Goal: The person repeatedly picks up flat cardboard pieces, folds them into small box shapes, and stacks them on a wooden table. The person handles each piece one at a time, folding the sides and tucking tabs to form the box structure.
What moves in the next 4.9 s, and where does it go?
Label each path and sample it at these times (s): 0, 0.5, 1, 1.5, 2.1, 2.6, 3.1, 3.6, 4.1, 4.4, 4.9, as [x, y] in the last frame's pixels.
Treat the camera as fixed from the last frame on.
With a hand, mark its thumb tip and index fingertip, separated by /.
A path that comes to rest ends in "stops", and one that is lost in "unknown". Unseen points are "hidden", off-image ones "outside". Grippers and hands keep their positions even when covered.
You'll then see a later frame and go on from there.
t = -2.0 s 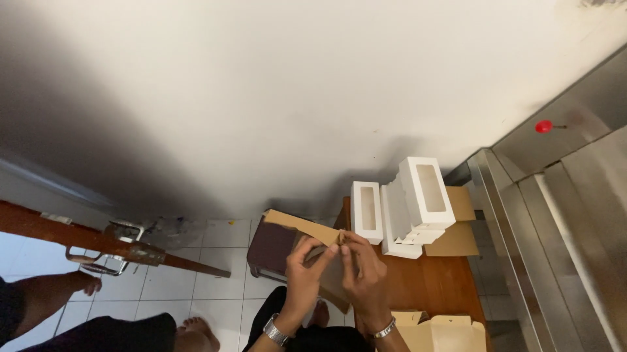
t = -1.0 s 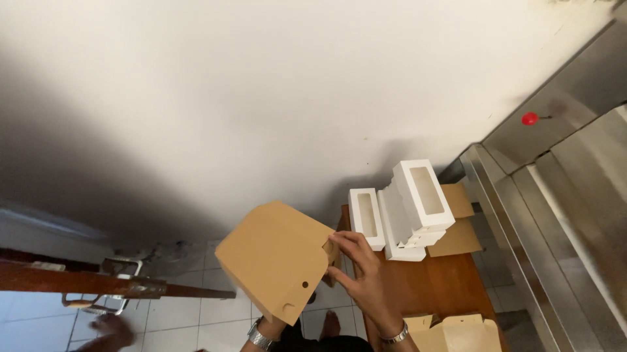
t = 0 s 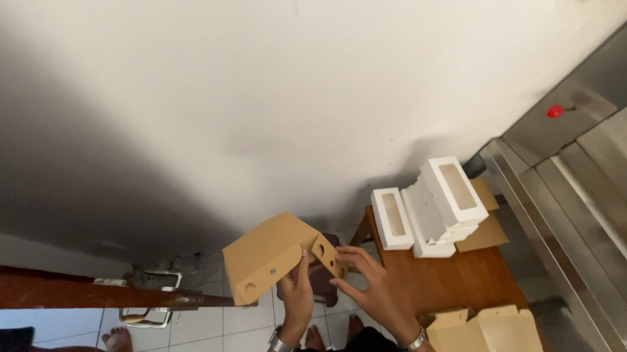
brown cardboard box: [279, 254] [289, 268] [305, 290] [288, 308] [293, 289] [285, 275] [287, 292] [286, 320] [295, 295] [309, 287] [317, 257]
left hand: [304, 253]/[288, 235] [329, 287]/[329, 288] [268, 266]/[269, 274] [316, 290]/[322, 278] [316, 290]/[315, 274] [293, 283]/[292, 267] [301, 295]/[296, 265] [316, 307]/[311, 272] [320, 300]/[309, 308] [290, 282]/[304, 278] [338, 329]/[343, 277]
right hand: [330, 281]/[334, 259] [327, 285]/[327, 268] [318, 335]/[328, 271] [326, 294]/[329, 275] [315, 297]/[317, 289] [314, 305]/[315, 281] [310, 313]/[315, 289] [320, 312]/[325, 310] [321, 306]/[324, 303] [331, 293]/[329, 288] [340, 275]/[352, 251]

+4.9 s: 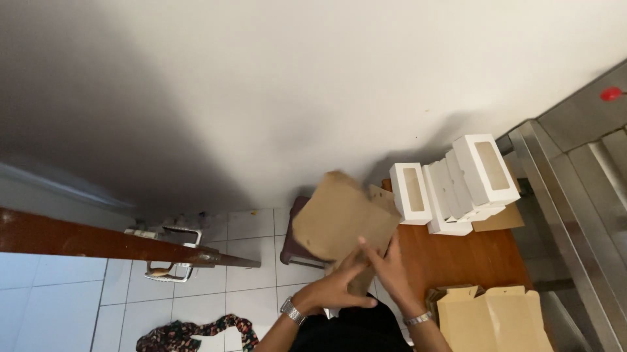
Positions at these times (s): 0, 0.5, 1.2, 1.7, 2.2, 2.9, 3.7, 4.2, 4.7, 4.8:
brown cardboard box: [345, 223] [371, 252] [460, 246] [523, 336] [488, 333] [506, 330] [492, 330] [505, 326] [522, 330] [527, 331]
left hand: [365, 294]/[370, 245] [298, 231]/[305, 235] [412, 246]/[399, 213] [484, 311]/[484, 293] [426, 313]/[427, 283] [451, 293]/[451, 289] [449, 315]/[417, 306] [438, 301]/[431, 287] [444, 301]/[441, 299] [451, 302]/[446, 306]
right hand: [369, 243]/[379, 220] [436, 251]/[428, 240] [493, 330]/[464, 296] outside outside outside [535, 338]/[535, 335] [555, 337]/[554, 337] outside outside

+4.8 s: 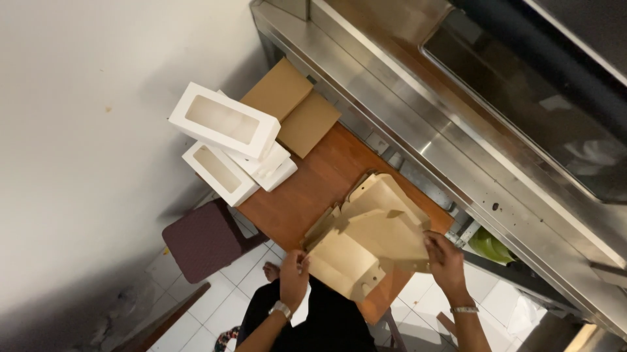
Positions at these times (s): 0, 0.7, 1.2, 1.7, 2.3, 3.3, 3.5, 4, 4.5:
brown cardboard box: [364, 247] [360, 236] [363, 236] [360, 244] stops
brown cardboard box: [278, 90] [278, 90] [278, 90] [271, 88] [301, 120] outside outside outside outside
left hand: [309, 257]/[308, 262] [319, 257]/[311, 256] [319, 263]/[312, 277] [264, 295]/[259, 301] [258, 311]/[257, 315] outside/[48, 348] outside outside outside
right hand: [427, 244]/[424, 236] [408, 203]/[407, 195] [396, 194]/[395, 189] [290, 109]/[300, 117] [314, 123]/[317, 123] outside outside outside/[118, 331] outside

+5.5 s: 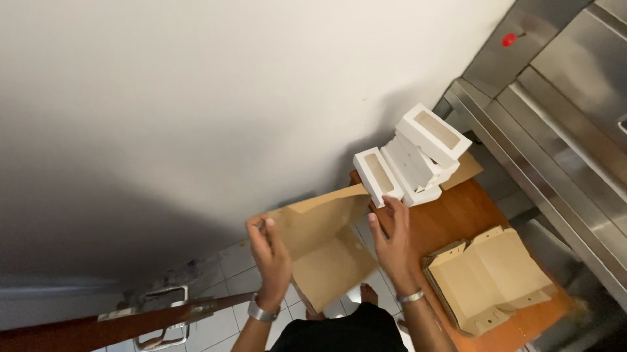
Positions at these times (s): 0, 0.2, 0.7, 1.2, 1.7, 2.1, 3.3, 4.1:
brown cardboard box: [318, 244] [337, 252] [372, 207] [385, 185] [377, 181] [362, 206] [341, 202] [349, 206]
left hand: [269, 223]/[273, 221] [275, 206]/[276, 204] [384, 209]/[386, 203] [367, 190]/[372, 197] [369, 191]/[373, 196] [370, 201]/[373, 189] [368, 195]/[359, 190] [398, 208]/[379, 204]
right hand: [374, 217]/[381, 198] [388, 211]/[391, 199] [388, 211]/[391, 202] [398, 211]/[423, 187] [412, 203]/[416, 189] [401, 214]/[407, 197] [397, 202]/[398, 192] [392, 206]/[391, 206]

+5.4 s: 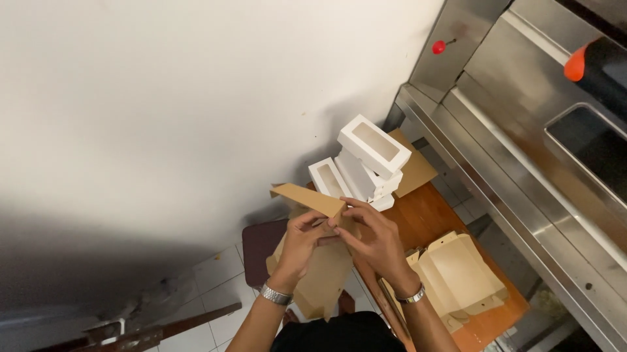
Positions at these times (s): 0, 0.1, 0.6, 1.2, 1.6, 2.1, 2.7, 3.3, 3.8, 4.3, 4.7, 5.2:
brown cardboard box: [313, 244] [313, 245] [300, 246] [282, 251] [270, 274] [292, 269] [319, 243] [339, 263] [361, 252] [433, 282] [467, 280] [448, 282]
left hand: [336, 220]/[338, 216] [334, 219]/[337, 215] [315, 224]/[318, 227] [284, 227]/[287, 218] [307, 254]/[303, 248] [315, 303]/[323, 298] [282, 258]/[257, 230] [298, 228]/[294, 227] [356, 214]/[359, 203] [419, 209]/[411, 192] [415, 263]/[404, 259] [393, 257]/[395, 252]
right hand: [336, 232]/[342, 215] [335, 231]/[340, 217] [332, 225]/[333, 229] [306, 253]/[308, 238] [309, 245]/[309, 244] [321, 238]/[354, 218] [365, 278]/[371, 248] [404, 323]/[418, 297] [406, 266]/[405, 261] [469, 308]/[451, 313] [486, 314]/[481, 339] [459, 318]/[466, 317]

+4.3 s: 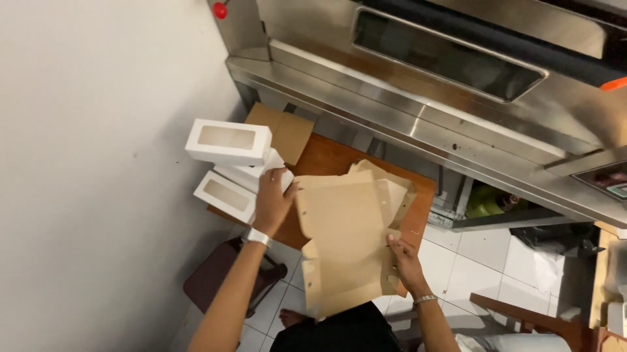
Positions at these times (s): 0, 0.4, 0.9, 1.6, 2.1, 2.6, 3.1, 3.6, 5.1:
brown cardboard box: [348, 240] [379, 209] [371, 215] [368, 212] [372, 207] stops
brown cardboard box: [292, 137] [292, 137] [292, 137] [292, 137] [291, 134] [311, 143] [311, 221] [264, 266] [224, 301]
left hand: [302, 184]/[288, 170] [338, 218]/[328, 221] [323, 221]/[322, 215] [331, 233]/[321, 223] [285, 304]/[284, 307] [291, 317]/[292, 323] [328, 237]/[287, 198] [238, 272]/[205, 247] [174, 288]/[168, 278]
right hand: [389, 234]/[381, 246] [408, 222]/[415, 244] [396, 234]/[401, 229] [403, 223]/[408, 221] [305, 137]/[308, 151] [312, 148]/[326, 143] [324, 225]/[314, 234] [268, 261]/[262, 236] [220, 258]/[188, 263]

